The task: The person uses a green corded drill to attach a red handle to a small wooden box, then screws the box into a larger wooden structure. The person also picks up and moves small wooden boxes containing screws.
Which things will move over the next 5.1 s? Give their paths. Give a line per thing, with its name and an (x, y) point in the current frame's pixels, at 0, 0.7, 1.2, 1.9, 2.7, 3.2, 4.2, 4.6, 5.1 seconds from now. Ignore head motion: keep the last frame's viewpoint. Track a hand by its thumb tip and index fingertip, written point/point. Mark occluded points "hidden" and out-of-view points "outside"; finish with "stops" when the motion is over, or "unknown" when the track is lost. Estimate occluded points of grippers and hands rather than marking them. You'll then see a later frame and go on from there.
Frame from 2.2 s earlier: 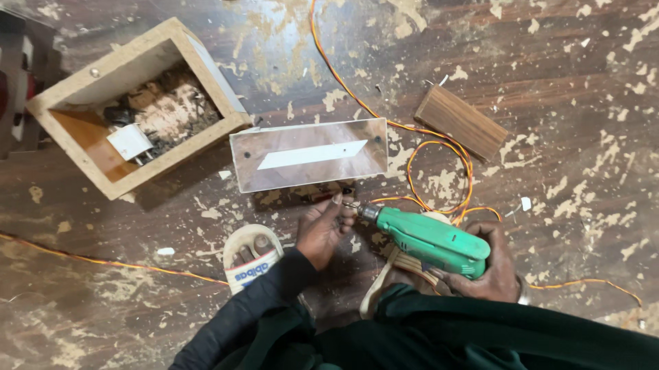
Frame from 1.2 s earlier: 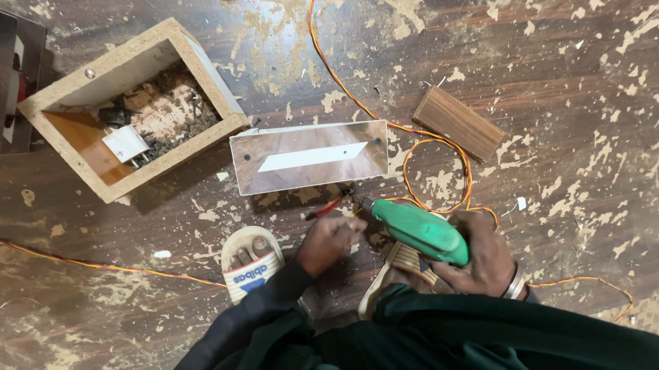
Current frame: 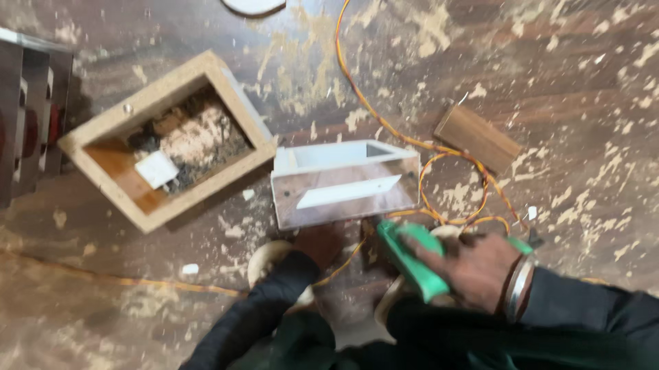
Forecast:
green corded drill: (414, 259) (414, 254) (410, 260) (409, 260) (405, 249) (414, 246) (480, 244) (465, 245) (432, 257)
left hand: (338, 236)/(340, 226) (340, 231)/(344, 220) (348, 231)/(346, 222) (356, 230)/(354, 220) (343, 226)/(343, 223) (344, 225)/(355, 212) (347, 210)/(352, 211) (332, 215)/(339, 218) (332, 213)/(339, 213)
right hand: (433, 298)/(403, 231) (426, 290)/(400, 216) (444, 298)/(404, 222) (448, 290)/(395, 223) (433, 281)/(403, 214) (437, 278)/(411, 211) (493, 288)/(482, 215) (476, 283)/(472, 229) (445, 291)/(438, 248)

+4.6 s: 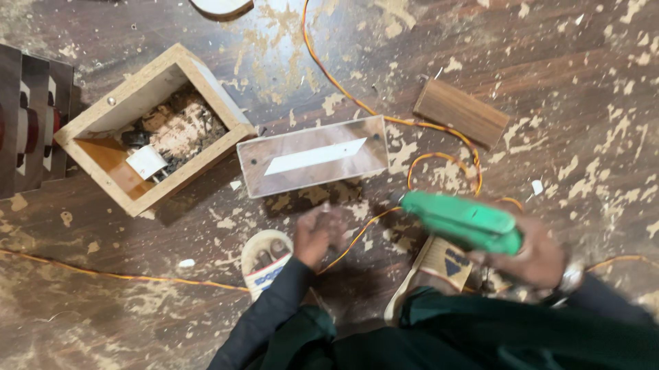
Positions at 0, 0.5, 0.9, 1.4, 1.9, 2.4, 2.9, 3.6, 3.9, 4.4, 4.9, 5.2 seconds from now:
green corded drill: (461, 221) (428, 236) (427, 237) (435, 237) (482, 229) (470, 228) (452, 232) (444, 231) (440, 229) (438, 228) (437, 226) (433, 226)
left hand: (331, 211)/(338, 214) (327, 206)/(336, 207) (327, 212)/(336, 209) (333, 207)/(346, 209) (349, 201)/(349, 185) (335, 211)/(341, 202) (339, 205)/(342, 181) (339, 207)/(340, 184) (340, 206)/(343, 182) (341, 206)/(346, 183) stops
right hand: (476, 259)/(467, 204) (444, 270)/(434, 227) (442, 269)/(424, 225) (445, 270)/(439, 217) (495, 261)/(473, 221) (485, 258)/(469, 203) (470, 268)/(458, 209) (470, 270)/(449, 211) (461, 268)/(444, 209) (463, 267)/(446, 206) (460, 265)/(445, 206) (453, 263)/(437, 207)

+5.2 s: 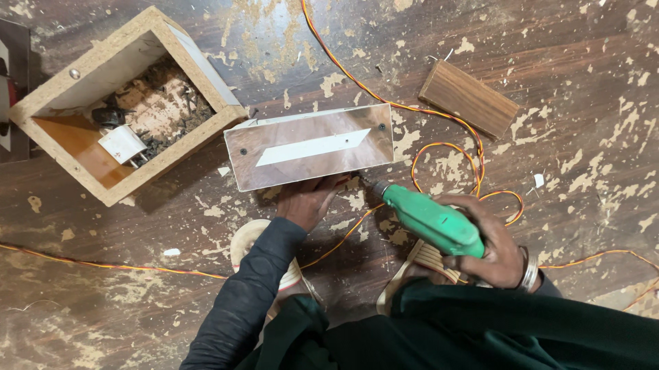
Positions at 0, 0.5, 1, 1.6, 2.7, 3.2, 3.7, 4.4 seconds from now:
green corded drill: (432, 221) (398, 216) (405, 231) (410, 231) (412, 222) (399, 214) stops
left hand: (335, 195)/(342, 172) (344, 208)/(343, 193) (342, 218)/(339, 204) (344, 215)/(340, 203) (345, 209)/(341, 200) (346, 205)/(342, 195) (343, 193)/(339, 177) (342, 196)/(337, 192)
right hand: (452, 260)/(438, 201) (427, 255)/(380, 181) (438, 269)/(395, 205) (437, 273)/(393, 200) (429, 250)/(383, 200) (425, 245)/(395, 180) (418, 255)/(387, 178) (423, 250)/(398, 180)

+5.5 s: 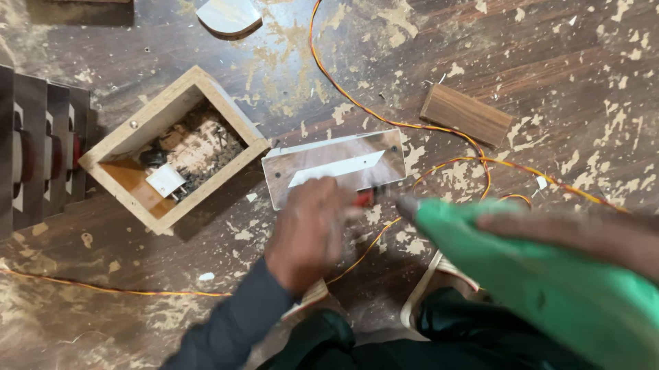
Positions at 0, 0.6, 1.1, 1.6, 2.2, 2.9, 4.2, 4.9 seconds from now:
green corded drill: (535, 277) (479, 203) (481, 201) (480, 201) (480, 245) (466, 241) (473, 205) (484, 186)
red handle with black ends: (360, 199) (348, 167) (348, 167) (345, 166) (347, 171) (350, 173) hidden (319, 174)
left hand: (346, 210)/(348, 203) (331, 175)/(337, 166) (332, 176)/(336, 163) (342, 182)/(339, 163) (336, 192)/(343, 172) (340, 201)/(347, 176) (258, 165)/(265, 152) (261, 172)/(265, 155)
right hand: (556, 329)/(467, 224) (491, 267)/(437, 161) (491, 258)/(440, 157) (481, 274)/(436, 151) (494, 298)/(455, 191) (523, 251)/(444, 224) (524, 268)/(478, 160) (505, 246)/(477, 149)

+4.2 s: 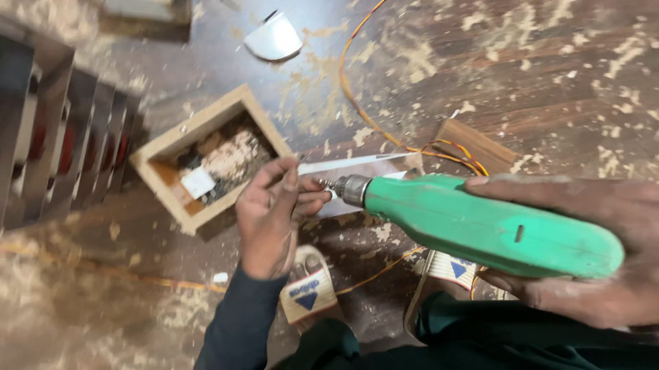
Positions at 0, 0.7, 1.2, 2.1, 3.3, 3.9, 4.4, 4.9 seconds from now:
green corded drill: (484, 226) (495, 211) (462, 201) (491, 206) (500, 205) (487, 249) (532, 232) (519, 234)
small white and brown wooden drawer box: (358, 180) (358, 180) (358, 185) (362, 187) (374, 187) (377, 186) (383, 182) (383, 182)
left hand: (293, 175)/(297, 164) (295, 181)/(297, 167) (345, 221)/(307, 167) (346, 218)/(312, 166) (358, 221)/(327, 167) (361, 221)/(326, 167) (289, 203)/(296, 189) (321, 183)/(334, 172)
right hand: (527, 286)/(490, 187) (511, 265)/(490, 178) (488, 238)/(463, 163) (515, 247)/(482, 184) (518, 249)/(505, 171) (515, 284)/(474, 214) (545, 285)/(525, 215) (551, 296)/(534, 195)

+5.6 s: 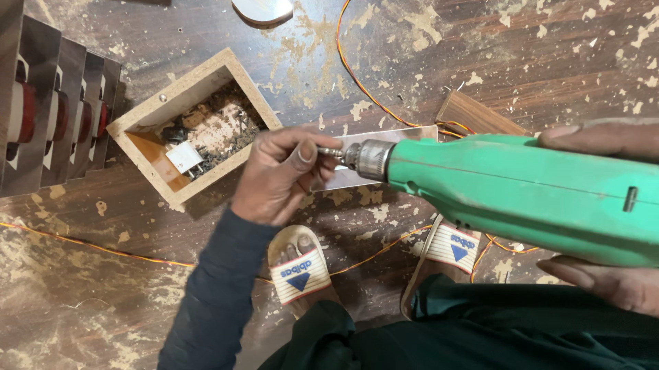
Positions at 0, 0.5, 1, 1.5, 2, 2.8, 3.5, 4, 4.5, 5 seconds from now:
green corded drill: (530, 197) (483, 190) (469, 183) (464, 180) (448, 192) (460, 222) (474, 170) (469, 156) stops
small white and brown wooden drawer box: (373, 152) (374, 156) (371, 157) (368, 158) (371, 156) (372, 155) (380, 163) (374, 163) (366, 159) hidden
red handle with black ends: (363, 152) (363, 152) (363, 152) (363, 152) (363, 152) (363, 152) (363, 152) (422, 183) (401, 221) hidden
left hand: (310, 145)/(330, 145) (343, 168)/(358, 164) (330, 159)/(360, 155) (347, 201)/(351, 140) (347, 198)/(331, 133) (355, 204)/(340, 138) (340, 205)/(330, 150) (330, 212)/(327, 166) (382, 212)/(364, 170) unknown
right hand: (554, 273)/(526, 159) (495, 237)/(470, 141) (492, 224)/(460, 140) (487, 219)/(449, 138) (487, 233)/(416, 139) (507, 244)/(422, 198) (486, 177)/(475, 167) (425, 195)/(425, 165) (427, 178)/(431, 158) (473, 146)/(476, 112)

